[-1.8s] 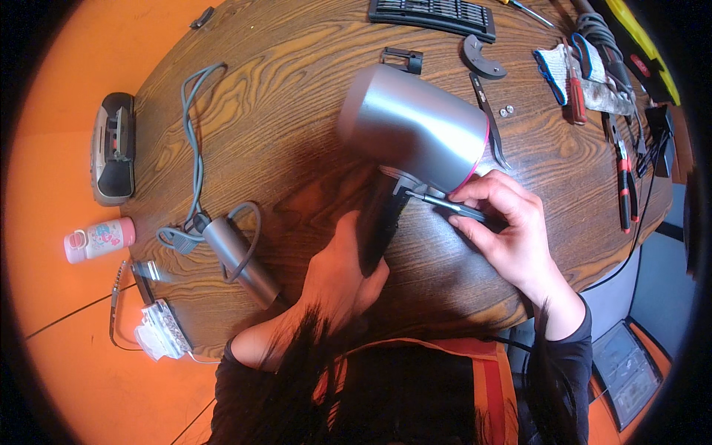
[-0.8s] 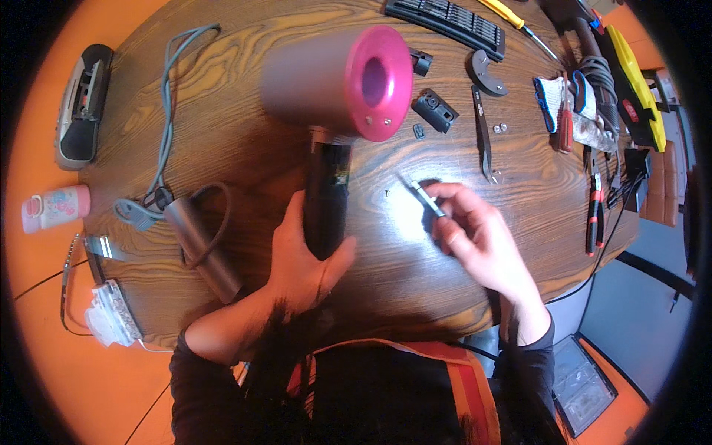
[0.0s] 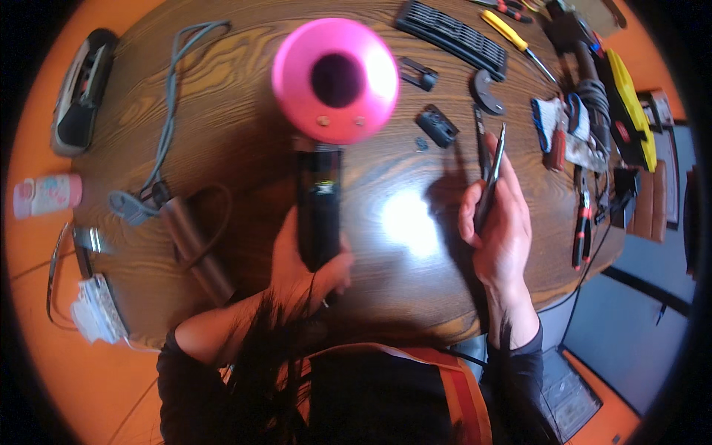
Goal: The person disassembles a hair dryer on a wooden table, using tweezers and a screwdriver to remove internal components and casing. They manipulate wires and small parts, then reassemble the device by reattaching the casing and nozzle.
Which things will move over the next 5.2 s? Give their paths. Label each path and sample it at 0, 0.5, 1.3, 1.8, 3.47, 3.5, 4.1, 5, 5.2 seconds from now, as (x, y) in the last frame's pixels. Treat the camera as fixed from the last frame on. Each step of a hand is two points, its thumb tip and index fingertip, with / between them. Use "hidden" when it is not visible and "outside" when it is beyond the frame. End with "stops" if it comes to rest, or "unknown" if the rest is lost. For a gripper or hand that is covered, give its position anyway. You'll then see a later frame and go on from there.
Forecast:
gray and pink hair dryer: (320, 150) (347, 153) (453, 201) (499, 216) (494, 217) (497, 218) (489, 199) (331, 112) (331, 111)
gray precision screwdriver: (489, 184) (531, 199) hidden hidden hidden hidden hidden (485, 253) (494, 250)
left hand: (351, 259)/(333, 212) (360, 278)/(358, 215) (400, 306)/(406, 244) (433, 291)/(416, 264) (432, 305)/(430, 256) (428, 304)/(425, 256) (414, 216)/(444, 254) (337, 170)/(393, 150) (335, 168)/(396, 147)
right hand: (505, 180)/(493, 142) (533, 213)/(516, 178) (560, 230)/(509, 137) (597, 259)/(574, 159) (594, 241)/(544, 167) (597, 242)/(548, 164) (581, 191)/(533, 150) (423, 273)/(478, 233) (500, 258)/(486, 233)

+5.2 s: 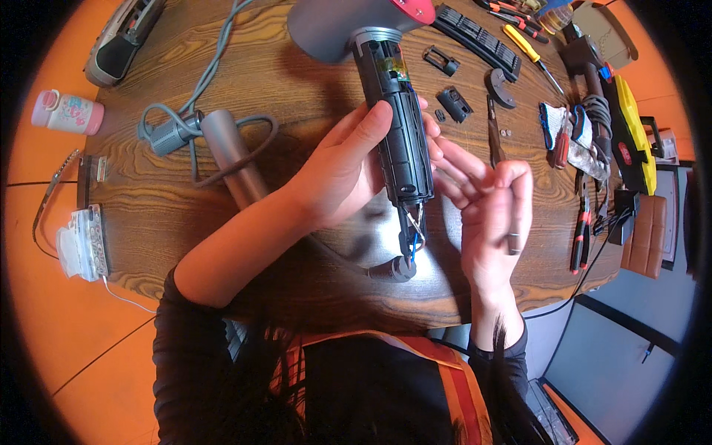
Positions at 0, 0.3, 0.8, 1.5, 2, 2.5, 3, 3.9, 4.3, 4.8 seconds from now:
gray and pink hair dryer: (378, 53) (378, 62) (369, 81) (353, 94) stops
gray precision screwdriver: (506, 191) (516, 194) (536, 222) (465, 231) (450, 239) (430, 241) (447, 232) (442, 228) (443, 231) (446, 226)
left hand: (376, 90)/(423, 100) (341, 83)/(410, 109) (386, 126)/(403, 108) (379, 123)/(386, 128) stops
right hand: (512, 194)/(497, 180) (568, 223)/(542, 185) (567, 264)/(613, 193) (477, 282)/(510, 222) (434, 277)/(515, 283) (450, 301)/(516, 280) (458, 286)/(539, 288) (471, 294)/(531, 255) (446, 284)/(528, 291) (455, 289)/(538, 271)

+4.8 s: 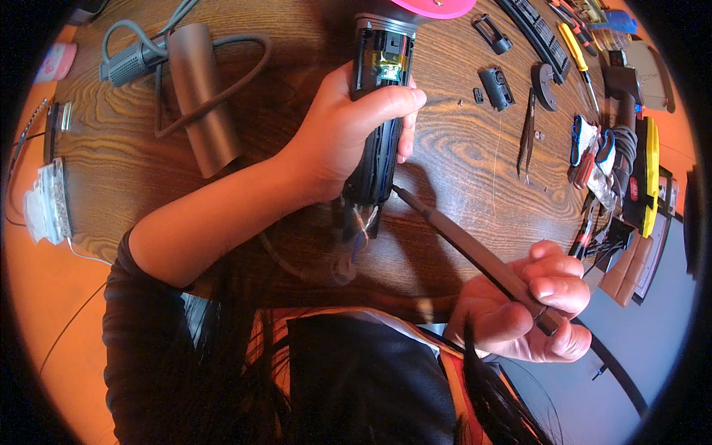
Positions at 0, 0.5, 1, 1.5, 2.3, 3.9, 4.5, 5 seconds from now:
gray precision screwdriver: (478, 256) (484, 256) (481, 254) (480, 258) (476, 261) (463, 273) (488, 251) (500, 251)
right hand: (468, 330)/(564, 347) (520, 321)/(578, 331) (514, 327)/(575, 339) (493, 330)/(560, 344) (458, 323)/(554, 361) (485, 364)/(518, 395) (503, 319)/(583, 319) (547, 315)/(614, 326)

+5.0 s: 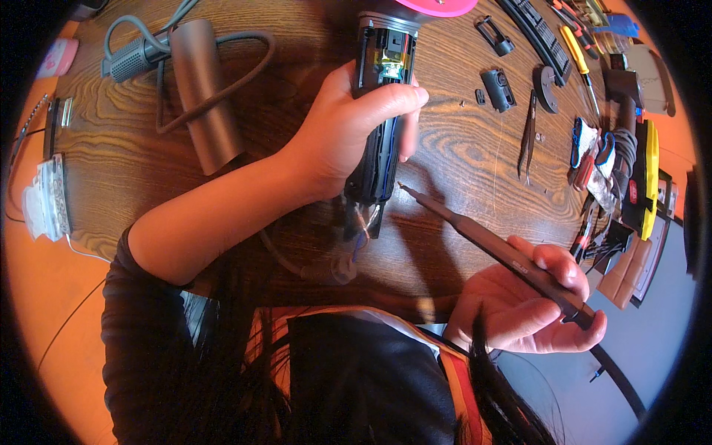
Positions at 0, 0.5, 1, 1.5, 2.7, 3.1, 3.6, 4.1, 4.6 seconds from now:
gray and pink hair dryer: (387, 39) (395, 40) (388, 44) (386, 41) (547, 64) (542, 55) (541, 52) (550, 62) (611, 23)
gray precision screwdriver: (501, 251) (548, 184) (601, 174) (604, 159) (605, 164) (607, 173) (555, 83) (548, 74) (556, 82)
silver tubular handle casing: (206, 97) (206, 97) (206, 97) (206, 97) (206, 97) (206, 97) (206, 97) (206, 97) (240, 44)
gray crescent-shaped piece: (543, 89) (543, 89) (543, 89) (543, 89) (543, 89) (543, 89) (543, 89) (526, 88) (534, 76)
tiny screw: (400, 186) (459, 131) (563, 122) (567, 107) (572, 118) hidden hidden hidden hidden
left hand: (423, 89)/(420, 102) (426, 90)/(425, 89) (411, 94)/(414, 90) (410, 100)/(406, 88) (556, 101)/(548, 95) (542, 94)/(543, 81) (542, 86)/(543, 83) (553, 103)/(549, 96) (611, 48)/(607, 57)
right hand: (548, 315)/(613, 326) (589, 223)/(625, 230) (626, 225)/(639, 239) (624, 192)/(638, 205) (616, 189)/(631, 196) (624, 201)/(631, 204) (534, 72)/(542, 67) (526, 69)/(542, 71) (530, 77)/(541, 85)

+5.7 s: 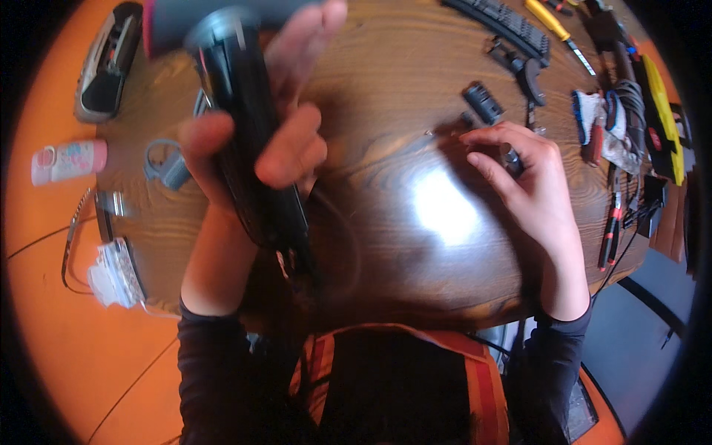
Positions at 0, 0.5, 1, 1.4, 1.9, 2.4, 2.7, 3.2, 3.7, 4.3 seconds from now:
gray and pink hair dryer: (226, 44) (248, 57) (242, 50) (241, 49) (247, 43) stops
gray precision screwdriver: (511, 159) (420, 218) (415, 227) (557, 73) (503, 115) (532, 88) (559, 73) (467, 140) (502, 106) (550, 74)
left hand: (216, 124)/(313, 19) (226, 89)/(319, 27) (207, 107)/(291, 46) (207, 103)/(289, 47) (214, 97)/(300, 43) (217, 97)/(302, 43) (216, 98)/(300, 46) (218, 93)/(308, 42) (220, 94)/(311, 44) (224, 98)/(309, 48)
right hand: (477, 159)/(472, 139) (377, 234)/(372, 227) (351, 224)/(357, 214) (537, 71)/(538, 63) (490, 121)/(490, 108) (510, 93)/(510, 83) (540, 75)/(539, 67) (467, 141)/(459, 127) (488, 115)/(485, 103) (523, 72)/(527, 66)

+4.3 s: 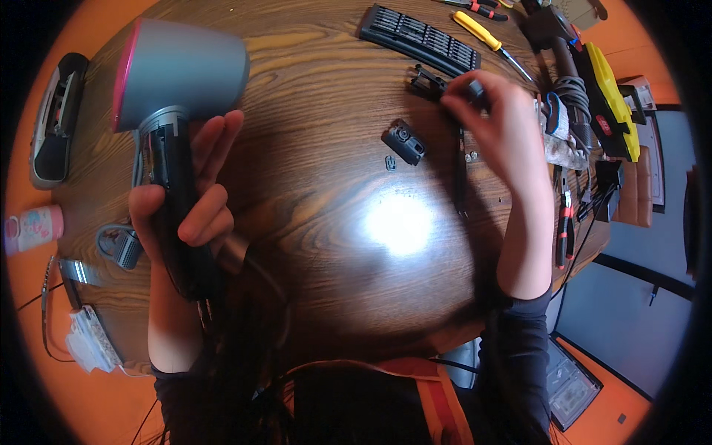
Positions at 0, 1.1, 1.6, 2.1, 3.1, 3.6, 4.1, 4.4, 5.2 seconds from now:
gray and pink hair dryer: (165, 126) (196, 147) (195, 154) (199, 152) (262, 156) (254, 153) (260, 163) (267, 164) (275, 158)
gray precision screwdriver: (478, 95) (315, 151) (331, 170) (484, 114) (445, 234) (464, 274) (434, 332) (419, 326) (426, 306)
silver tubular handle casing: (227, 250) (163, 203) (164, 205) (164, 206) (191, 244) stops
left hand: (148, 190)/(222, 118) (183, 230)/(243, 150) (189, 223)/(246, 159) (195, 218)/(253, 155) (220, 179)/(321, 176) (262, 176)/(311, 168) (307, 202)/(311, 204) (319, 208)/(312, 209) (325, 210)/(311, 200)
right hand: (449, 99)/(453, 90) (289, 164)/(281, 142) (315, 175)/(310, 157) (466, 112)/(469, 102) (475, 203)/(472, 146) (511, 255)/(549, 192) (488, 370)/(562, 361) (470, 365)/(543, 358) (476, 325)/(570, 294)

